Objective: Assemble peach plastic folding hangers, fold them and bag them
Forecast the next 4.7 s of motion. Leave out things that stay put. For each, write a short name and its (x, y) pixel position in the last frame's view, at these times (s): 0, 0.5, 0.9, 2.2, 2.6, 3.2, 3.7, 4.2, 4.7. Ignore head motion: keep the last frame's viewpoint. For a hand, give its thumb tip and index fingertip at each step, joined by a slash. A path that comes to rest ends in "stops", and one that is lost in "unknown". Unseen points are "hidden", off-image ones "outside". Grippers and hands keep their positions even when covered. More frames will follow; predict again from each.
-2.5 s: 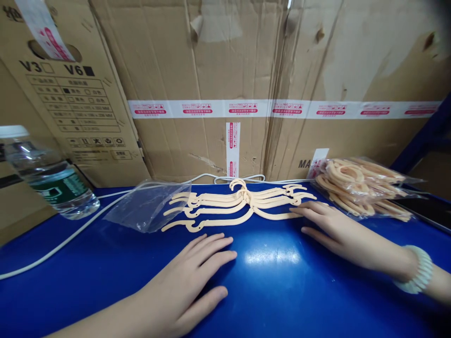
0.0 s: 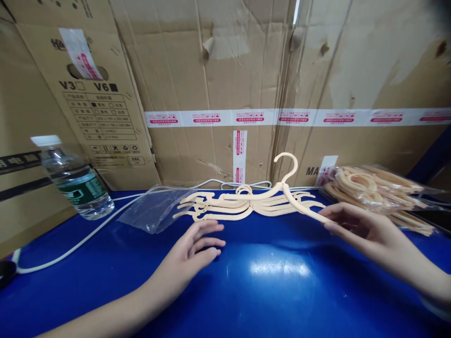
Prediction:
peach plastic folding hanger: (283, 186) (255, 221) (256, 224) (259, 274) (265, 269) (266, 270) (265, 280) (261, 273) (259, 267)
left hand: (221, 245)/(218, 226) (223, 243)/(227, 239) (221, 237)/(220, 241) (241, 274)/(244, 266) (244, 310)/(254, 254) (248, 314)/(256, 248) (225, 285)/(235, 241) (235, 307)/(257, 269) (230, 298)/(252, 260)
right hand: (324, 224)/(319, 221) (318, 251)/(301, 241) (346, 249)/(311, 232) (300, 301)/(274, 265) (303, 300)/(279, 254) (307, 316)/(277, 263) (299, 296)/(273, 245) (297, 303)/(265, 262) (300, 300)/(271, 253)

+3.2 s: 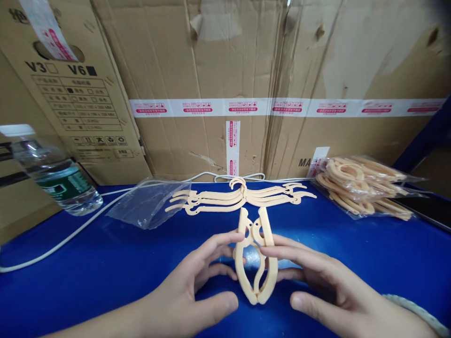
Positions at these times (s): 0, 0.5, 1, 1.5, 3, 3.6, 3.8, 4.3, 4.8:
peach plastic folding hanger: (256, 257) (255, 267) (252, 261) (250, 255) stops
peach plastic folding hanger: (245, 200) (245, 200) (245, 200) (245, 200) (255, 207) (278, 178) (249, 211) (247, 215) (245, 212)
left hand: (237, 299)/(247, 237) (217, 273)/(227, 231) (227, 294)/(248, 257) (222, 285)/(243, 248) (214, 267)/(230, 244) (206, 225)/(204, 204) (216, 244)/(215, 207) (212, 231)/(211, 220) (211, 229)/(208, 214)
right hand: (294, 298)/(267, 251) (288, 279)/(264, 234) (285, 286)/(256, 250) (288, 283)/(262, 241) (296, 220)/(292, 223) (316, 208)/(311, 201) (304, 231)/(293, 227) (321, 228)/(300, 222) (304, 224)/(293, 212)

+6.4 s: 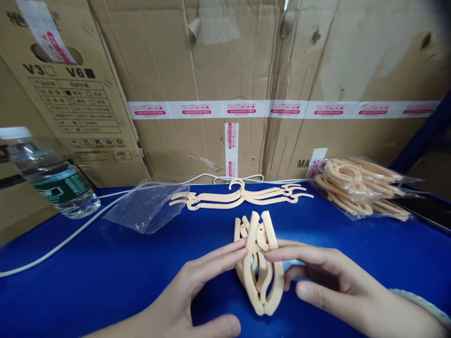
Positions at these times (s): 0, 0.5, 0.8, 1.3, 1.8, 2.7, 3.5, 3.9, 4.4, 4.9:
peach plastic folding hanger: (245, 252) (245, 252) (249, 255) (238, 249) (234, 246) stops
peach plastic folding hanger: (264, 265) (285, 243) (281, 241) (267, 242) stops
peach plastic folding hanger: (243, 198) (243, 198) (243, 198) (243, 198) (243, 198) (243, 198) (243, 198) (250, 202) (273, 175) (248, 214)
left hand: (237, 326)/(247, 254) (230, 307)/(249, 260) (236, 324)/(254, 276) (236, 329)/(248, 270) (226, 307)/(245, 258) (218, 272)/(231, 257) (218, 263)/(228, 253) (217, 260)/(229, 245) (207, 232)/(206, 213) (213, 241)/(221, 231)
right hand: (295, 289)/(269, 258) (295, 260)/(277, 226) (301, 281)/(273, 245) (296, 292)/(263, 256) (294, 283)/(264, 247) (292, 258)/(267, 234) (294, 223)/(281, 207) (294, 219)/(286, 212) (316, 209)/(312, 201) (306, 234)/(289, 226)

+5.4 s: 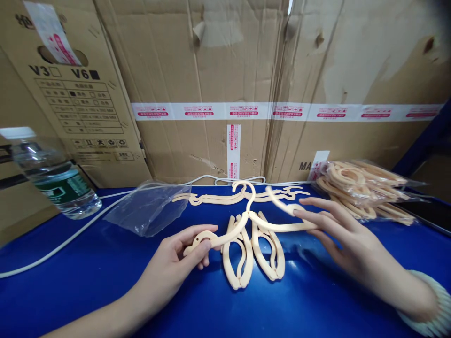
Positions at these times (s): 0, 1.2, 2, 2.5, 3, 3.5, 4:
peach plastic folding hanger: (237, 253) (237, 253) (237, 253) (237, 253) (234, 250) (223, 241) (222, 241)
peach plastic folding hanger: (268, 247) (268, 247) (268, 247) (268, 247) (263, 246) (251, 236) (250, 236)
peach plastic folding hanger: (247, 215) (262, 274) (268, 270) (301, 242) (293, 244) (278, 235) (277, 234)
left hand: (214, 239)/(218, 230) (233, 267)/(225, 247) (244, 333)/(250, 264) (227, 287)/(244, 261) outside/(257, 281) (242, 334)/(256, 266) (214, 267)/(224, 253)
right hand: (318, 231)/(296, 215) (301, 314)/(272, 269) (307, 318)/(278, 269) (309, 259)/(287, 222) (307, 276)/(277, 240) (288, 261)/(265, 237) (294, 258)/(272, 233)

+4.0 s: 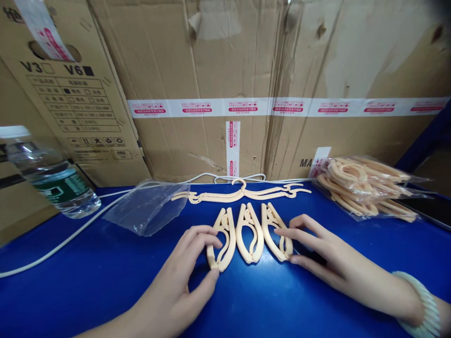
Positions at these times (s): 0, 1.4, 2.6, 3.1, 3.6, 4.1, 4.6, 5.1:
peach plastic folding hanger: (243, 193) (253, 195) (252, 221) (248, 218) (257, 229) (252, 271) (260, 263) (265, 267)
left hand: (213, 266)/(223, 252) (209, 258)/(214, 257) (211, 236)/(206, 222) (207, 230)/(197, 229) (210, 232)/(203, 228) (221, 254)/(211, 230) (228, 310)/(233, 253) (231, 333)/(236, 266)
right hand: (294, 256)/(272, 231) (295, 209)/(292, 210) (324, 229)/(300, 221) (322, 228)/(304, 217) (315, 219)/(305, 220) (301, 261)/(289, 248) (308, 300)/(278, 256) (309, 305)/(279, 257)

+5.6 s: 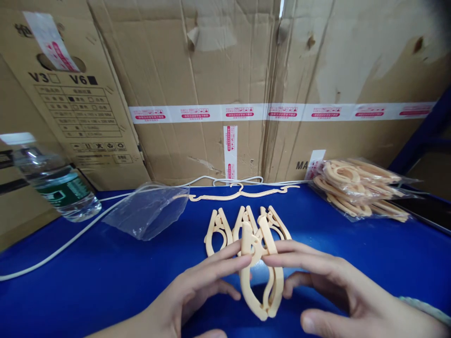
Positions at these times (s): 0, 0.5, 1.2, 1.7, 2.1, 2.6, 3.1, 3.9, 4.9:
peach plastic folding hanger: (261, 269) (256, 287) (267, 264) (305, 226) (305, 235) (300, 234) stops
peach plastic folding hanger: (240, 192) (240, 192) (240, 192) (240, 192) (240, 192) (240, 192) (240, 193) (264, 189) (244, 216)
left hand: (229, 334)/(239, 263) outside/(260, 266) (233, 330)/(251, 256) (237, 335)/(256, 273) (232, 334)/(254, 273) (212, 277)/(230, 257) (207, 260)/(222, 248) (203, 241)/(194, 207) (211, 244)/(213, 231)
right hand: (304, 316)/(276, 261) (309, 334)/(274, 283) (303, 303)/(272, 259) (304, 234)/(289, 211) (314, 262)/(292, 220) (294, 212)/(287, 202) (272, 193)/(269, 196) (309, 222)/(300, 214) (318, 230)/(296, 212)

